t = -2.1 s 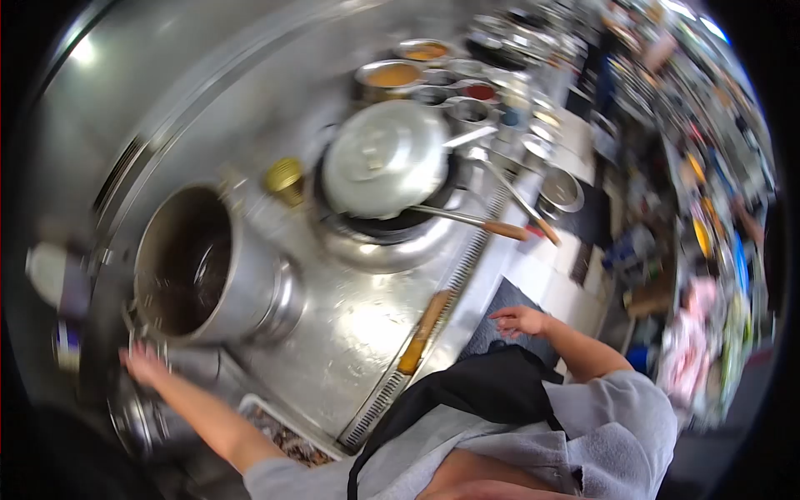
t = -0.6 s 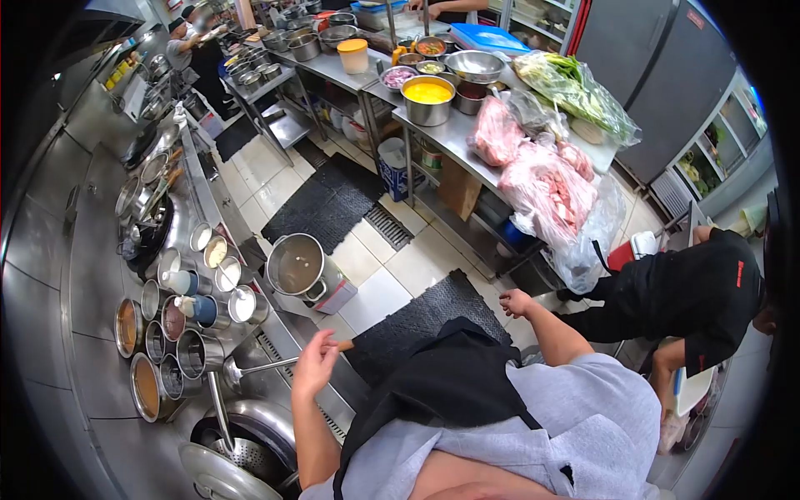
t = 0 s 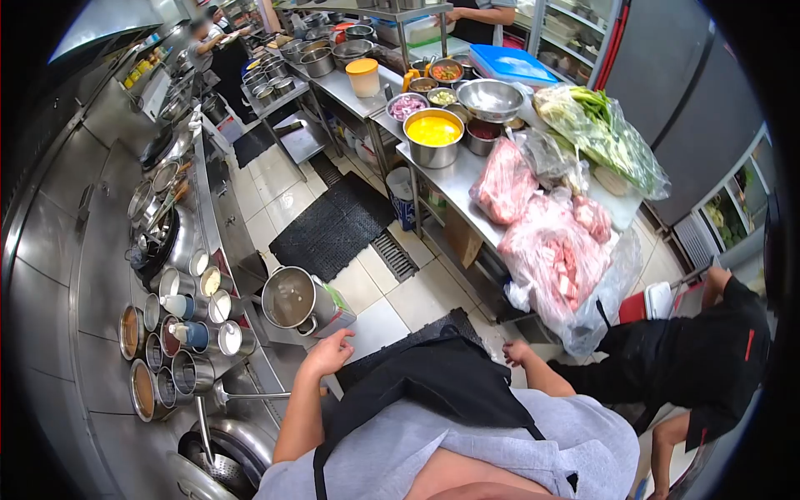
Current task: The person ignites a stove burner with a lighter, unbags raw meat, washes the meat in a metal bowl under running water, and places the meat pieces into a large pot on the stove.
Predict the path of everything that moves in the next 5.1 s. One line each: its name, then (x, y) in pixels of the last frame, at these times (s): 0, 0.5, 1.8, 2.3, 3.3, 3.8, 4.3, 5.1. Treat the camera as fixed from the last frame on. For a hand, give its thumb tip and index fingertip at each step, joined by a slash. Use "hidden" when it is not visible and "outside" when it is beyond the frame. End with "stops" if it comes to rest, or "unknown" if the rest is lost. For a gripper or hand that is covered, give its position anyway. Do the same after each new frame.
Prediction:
bamboo wok brush with yellow handle: hidden hidden outside outside (247, 171) (243, 174) (211, 151) (197, 130)
long steel ladle with wooden grip: (260, 396) (260, 396) (260, 396) (260, 388) (369, 187) (292, 134) (272, 125) (228, 108)
left hand: (351, 349)/(351, 335) (344, 356)/(347, 344) outside outside (242, 166)/(255, 166) (242, 166)/(247, 170) (212, 143)/(213, 148) (195, 125)/(197, 129)
right hand: (501, 350)/(500, 347) (476, 319)/(478, 310) (336, 377)/(322, 364) (308, 381)/(301, 374) (406, 213)/(406, 210) (323, 147)/(323, 147) (286, 121)/(289, 121) (233, 107)/(235, 107)

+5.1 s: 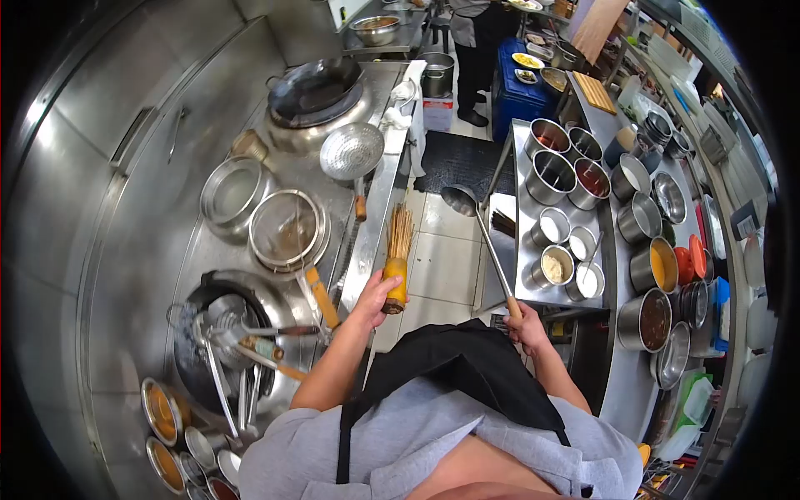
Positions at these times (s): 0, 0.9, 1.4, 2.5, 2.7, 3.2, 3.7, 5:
bamboo wok brush with yellow handle: (396, 262) (401, 101) (399, 64) (395, 77) (395, 77) (395, 77) hidden hidden
long steel ladle with wooden grip: (489, 247) (474, 110) (449, 70) (403, 75) (410, 78) (410, 78) (410, 78) hidden
left hand: (400, 278)/(398, 272) (401, 97)/(406, 105) (404, 55)/(395, 59) (409, 64)/(408, 66) (407, 70)/(407, 73) (423, 72)/(427, 77) (532, 128)/(535, 136) (575, 472)/(575, 473)
right hand: (505, 319)/(506, 306) (492, 140)/(492, 137) (468, 86)/(469, 84) (438, 76)/(434, 66) (454, 82)/(455, 69) (482, 116)/(482, 114) (584, 247)/(593, 243) (378, 470)/(379, 470)

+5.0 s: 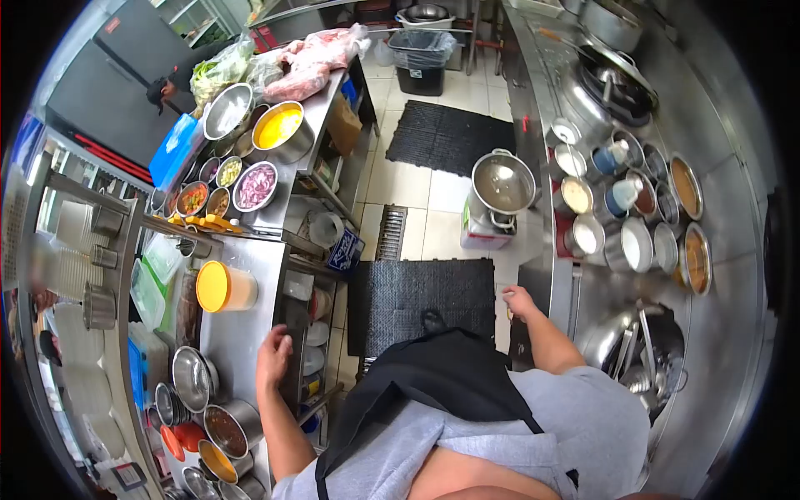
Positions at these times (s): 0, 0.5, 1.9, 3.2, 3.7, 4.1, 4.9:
black wok with steel lid and strainers inside: (615, 82) (615, 82) (615, 82) (604, 62) (578, 39) (547, 24) (550, 21)
left hand: (292, 340)/(289, 330) (305, 219)/(309, 203) (479, 21)/(488, 24) (566, 32)/(565, 35) (536, 21)/(537, 25) (515, 17)/(515, 19) outside
right hand: (505, 298)/(503, 294) (499, 268)/(497, 271) (582, 49)/(580, 64) (568, 42)/(566, 42) (538, 24)/(537, 24) (517, 17)/(514, 16) (469, 132)/(468, 133)

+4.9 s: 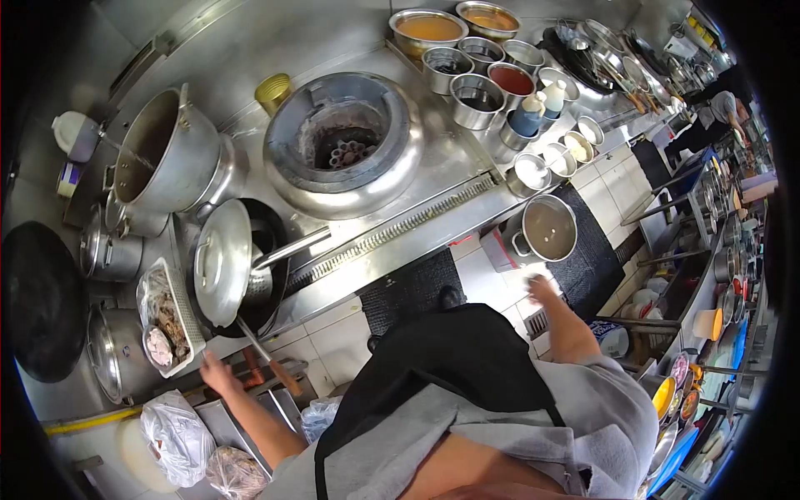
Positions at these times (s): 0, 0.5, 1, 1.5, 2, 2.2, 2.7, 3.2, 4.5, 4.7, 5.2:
blue long-neck lighter: hidden hidden hidden hidden hidden hidden hidden hidden (767, 229) (761, 191) (719, 170)
left hand: (206, 351)/(207, 355) (406, 191)/(407, 179) (592, 217)/(601, 210) (600, 255)/(603, 247) (640, 254)/(640, 251) (654, 242)/(654, 240) (656, 210)/(653, 208) (627, 173)/(626, 173) (680, 175)/(676, 170) (689, 175)/(683, 172) (704, 173)/(697, 166)
right hand: (522, 292)/(520, 293) (554, 340)/(552, 334) (658, 369)/(663, 348) (608, 393)/(608, 389) (627, 341)/(625, 340) (637, 352)/(636, 352) (684, 268)/(684, 265) (710, 231)/(708, 229) (767, 232)/(766, 234) (761, 206)/(763, 203) (716, 172)/(713, 167)

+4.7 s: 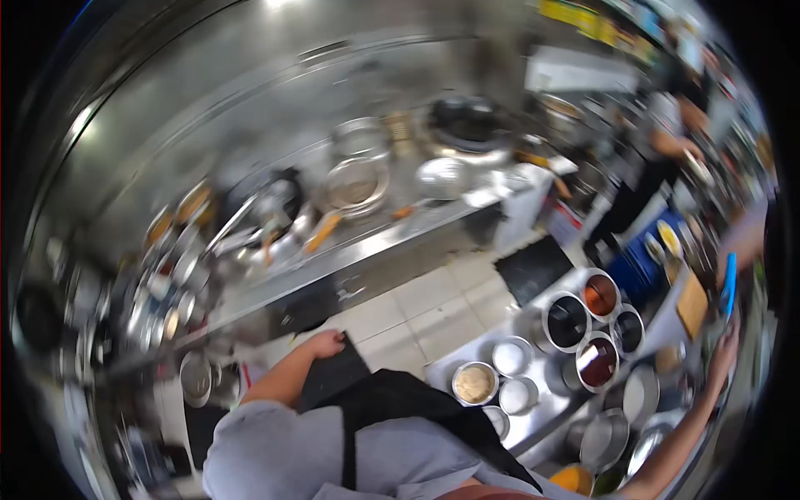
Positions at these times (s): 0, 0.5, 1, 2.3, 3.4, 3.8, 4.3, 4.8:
blue long-neck lighter: (729, 287) (227, 357) (151, 401) (123, 391) (120, 349) (122, 339) stops
left hand: (343, 348)/(342, 343) (213, 359)/(219, 346) (176, 404)/(179, 403) (135, 438)/(134, 439) (103, 406)/(104, 405) (93, 407)/(94, 407) (94, 398)/(95, 400) (137, 383)/(138, 384)
right hand: (725, 336)/(735, 319) (286, 358)/(274, 346) (190, 366)/(179, 362) (143, 387)/(146, 389) (136, 355)/(137, 347) (136, 347)/(138, 344) stops

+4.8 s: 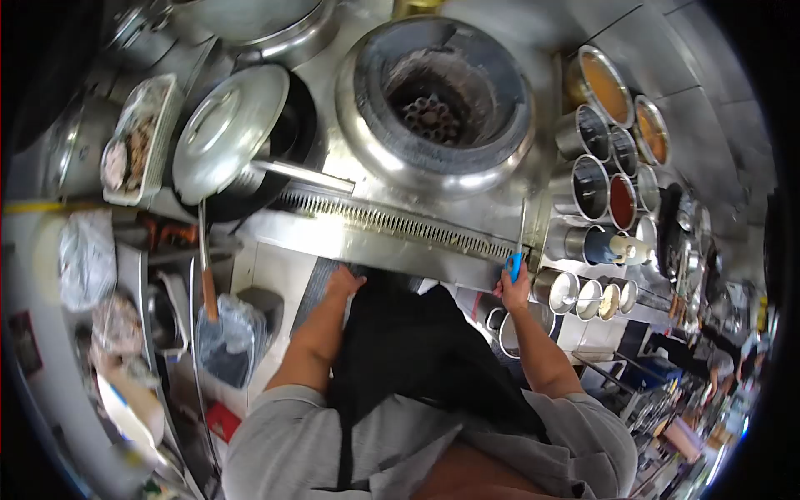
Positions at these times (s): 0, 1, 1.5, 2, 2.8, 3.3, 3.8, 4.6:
blue long-neck lighter: (518, 260) (508, 219) (491, 161) (449, 123) (487, 163) (504, 355) (478, 428) outside
left hand: (363, 280)/(344, 267) (378, 259)/(370, 244) (375, 254)/(363, 251) (376, 257)/(362, 251) (376, 256)/(365, 251) (382, 260)/(373, 252) (420, 297)/(412, 285) (499, 485)/(498, 479)
right hand: (504, 270)/(509, 264) (494, 234)/(502, 224) (490, 182)/(503, 158) (460, 128)/(462, 125) (494, 179)/(500, 168) (501, 371)/(507, 365) (470, 437)/(471, 434) outside

